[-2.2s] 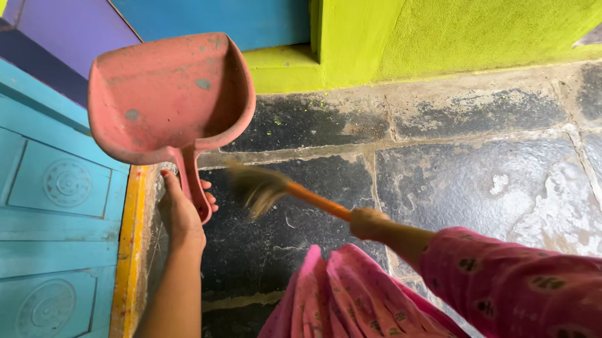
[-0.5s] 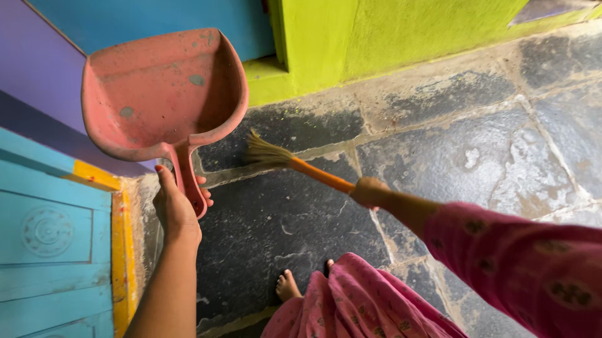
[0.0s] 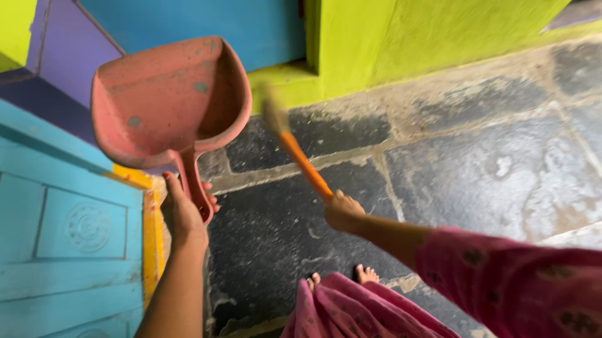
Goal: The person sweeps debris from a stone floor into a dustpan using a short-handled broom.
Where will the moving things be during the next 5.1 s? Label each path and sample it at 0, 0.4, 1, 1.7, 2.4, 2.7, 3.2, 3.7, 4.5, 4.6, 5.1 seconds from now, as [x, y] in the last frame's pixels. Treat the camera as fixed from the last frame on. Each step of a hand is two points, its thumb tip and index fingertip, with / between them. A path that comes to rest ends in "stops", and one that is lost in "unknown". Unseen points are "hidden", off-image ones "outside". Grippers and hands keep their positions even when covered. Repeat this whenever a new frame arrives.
pink plastic dustpan: [173, 110] [178, 110] [211, 94] [244, 86] [267, 68] [300, 47] [337, 63] [383, 94] [441, 214] [454, 233] [585, 257]
short grass broom with orange handle: [293, 148] [293, 161] [269, 162] [336, 158] [419, 142] [388, 198] [457, 135] [434, 166] [498, 223] [508, 231] outside
left hand: [166, 173]/[198, 172] [167, 173]/[201, 175] [202, 159]/[231, 165] [236, 146]/[264, 153] [253, 128]/[278, 138] [283, 110]/[307, 124] [318, 113]/[337, 128] [355, 139]/[369, 155] [442, 284]/[449, 275] [459, 309]/[464, 300] [588, 306]/[565, 301]
right hand: [330, 204]/[337, 201] [331, 183]/[332, 188] [323, 179]/[327, 178] [383, 220]/[391, 217] [449, 196]/[459, 199] [464, 238]/[463, 240] [491, 182]/[500, 193] [480, 220]/[491, 243] [588, 287]/[584, 285] [597, 286]/[597, 287] outside

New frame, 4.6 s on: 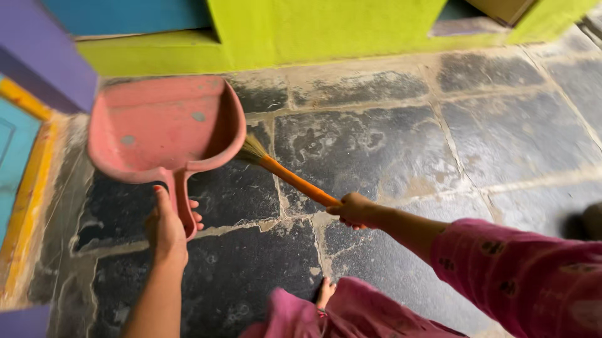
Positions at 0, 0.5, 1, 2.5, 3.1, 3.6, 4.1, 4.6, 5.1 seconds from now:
pink plastic dustpan: [167, 134] [230, 145] [225, 207] outside outside outside outside [367, 307] [331, 316]
short grass broom with orange handle: [276, 168] [305, 173] [346, 213] outside outside outside outside outside [477, 296]
left hand: [155, 189]/[187, 197] [221, 177]/[242, 191] [251, 268]/[249, 267] outside outside outside outside outside outside
right hand: [328, 212]/[335, 217] [339, 183]/[336, 194] [384, 245]/[378, 245] outside outside outside outside outside [497, 321]/[504, 324]

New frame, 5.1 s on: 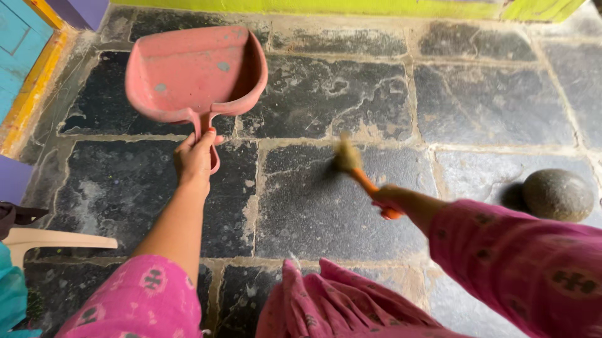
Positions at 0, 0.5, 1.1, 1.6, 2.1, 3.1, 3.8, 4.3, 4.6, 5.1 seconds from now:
pink plastic dustpan: [197, 81] [172, 89] [150, 95] [166, 91] [161, 83] [169, 19] outside outside outside outside
short grass broom with orange handle: [361, 178] [263, 211] [295, 171] [320, 188] [253, 201] [273, 163] [238, 124] [298, 83] [259, 105] [286, 86]
left hand: [211, 131]/[215, 132] [187, 139]/[192, 139] [173, 146]/[177, 145] [184, 142]/[186, 140] [181, 135]/[184, 134] [189, 68]/[190, 70] [178, 43]/[181, 46] [199, 35]/[202, 39] [199, 34]/[202, 38] [184, 34]/[188, 41]
right hand: [372, 200]/[376, 202] [329, 245]/[326, 238] [337, 212]/[343, 214] [354, 210]/[360, 213] [320, 222]/[321, 218] [330, 180]/[332, 182] [294, 142]/[299, 145] [312, 114]/[323, 119] [304, 126]/[311, 130] [304, 116]/[311, 126]

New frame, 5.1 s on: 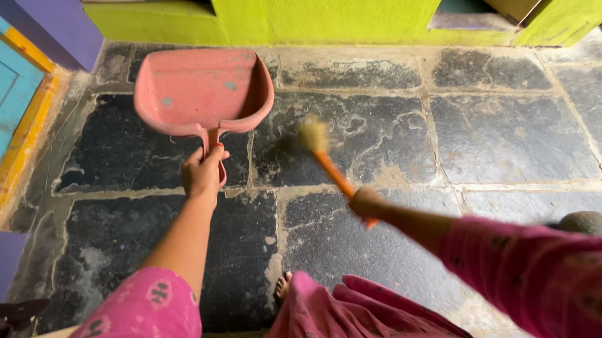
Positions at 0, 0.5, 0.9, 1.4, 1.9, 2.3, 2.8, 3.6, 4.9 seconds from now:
pink plastic dustpan: [204, 98] [203, 96] [214, 93] [211, 84] [206, 78] [200, 74] [204, 72] [192, 70] [180, 6]
short grass broom with orange handle: [327, 165] [333, 199] [313, 159] [340, 180] [271, 166] [322, 168] [268, 186] [268, 160] [315, 96]
left hand: [221, 146]/[225, 150] [218, 143]/[221, 144] [226, 138]/[229, 142] [222, 134]/[225, 136] [219, 124]/[222, 126] [216, 120]/[217, 124] [218, 118]/[220, 121] [213, 118]/[214, 122] [194, 54]/[196, 59]
right hand: [352, 200]/[359, 210] [371, 219]/[377, 228] [341, 206]/[350, 211] [366, 199]/[373, 209] [333, 200]/[339, 198] [347, 191]/[351, 193] [324, 210]/[328, 208] [312, 178]/[318, 176] [326, 117]/[331, 125]

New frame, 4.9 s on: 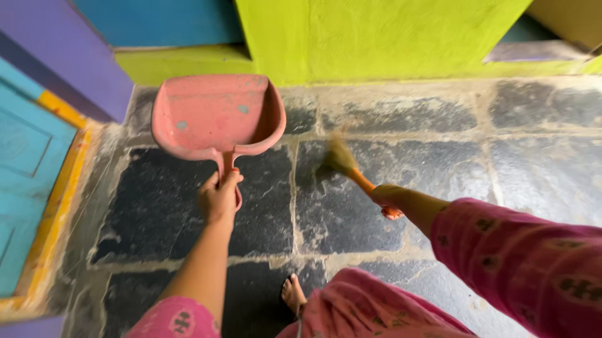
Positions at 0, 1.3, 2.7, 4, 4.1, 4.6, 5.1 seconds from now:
pink plastic dustpan: [218, 121] [208, 93] [212, 77] [227, 79] [227, 82] [226, 81] [215, 88]
short grass broom with orange handle: [358, 178] [325, 133] [317, 85] [310, 162] [304, 168] [338, 189] [319, 175]
left hand: [234, 172]/[235, 173] [218, 124]/[221, 134] [229, 119]/[234, 124] [240, 150]/[238, 140] [238, 153]/[234, 140] [227, 144]/[231, 135] [217, 144]/[225, 141]
right hand: [372, 203]/[379, 211] [346, 118]/[341, 133] [341, 109]/[336, 116] [326, 174]/[328, 179] [327, 181]/[330, 186] [364, 192]/[369, 197] [342, 214]/[349, 213]

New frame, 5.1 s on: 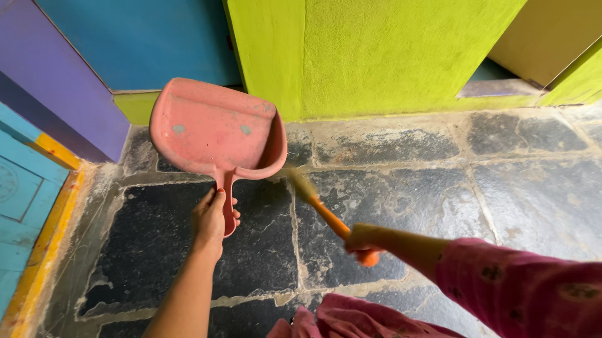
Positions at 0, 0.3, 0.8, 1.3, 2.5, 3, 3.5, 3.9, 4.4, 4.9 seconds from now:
pink plastic dustpan: [218, 134] [217, 136] [213, 144] [224, 141] [224, 179] [229, 190] [226, 191] [229, 191] [224, 195] [219, 199]
short grass broom with orange handle: [322, 209] [331, 213] [295, 199] [350, 199] [305, 172] [294, 190] [371, 197] [301, 216] [384, 192] [294, 209]
left hand: [222, 189]/[229, 185] [219, 193]/[227, 188] [212, 196]/[223, 195] [218, 195]/[229, 195] [230, 223]/[238, 220] [237, 234]/[244, 229] [235, 235]/[241, 232] [237, 234]/[243, 231] [234, 239]/[240, 237] [230, 241]/[238, 239]
right hand: [349, 248]/[354, 246] [370, 232]/[374, 234] [349, 252]/[340, 240] [358, 215]/[365, 215] [333, 209]/[337, 206] [327, 225]/[341, 232] [392, 229]/[399, 238] [347, 256]/[360, 258] [392, 233]/[399, 243] [336, 228]/[346, 234]

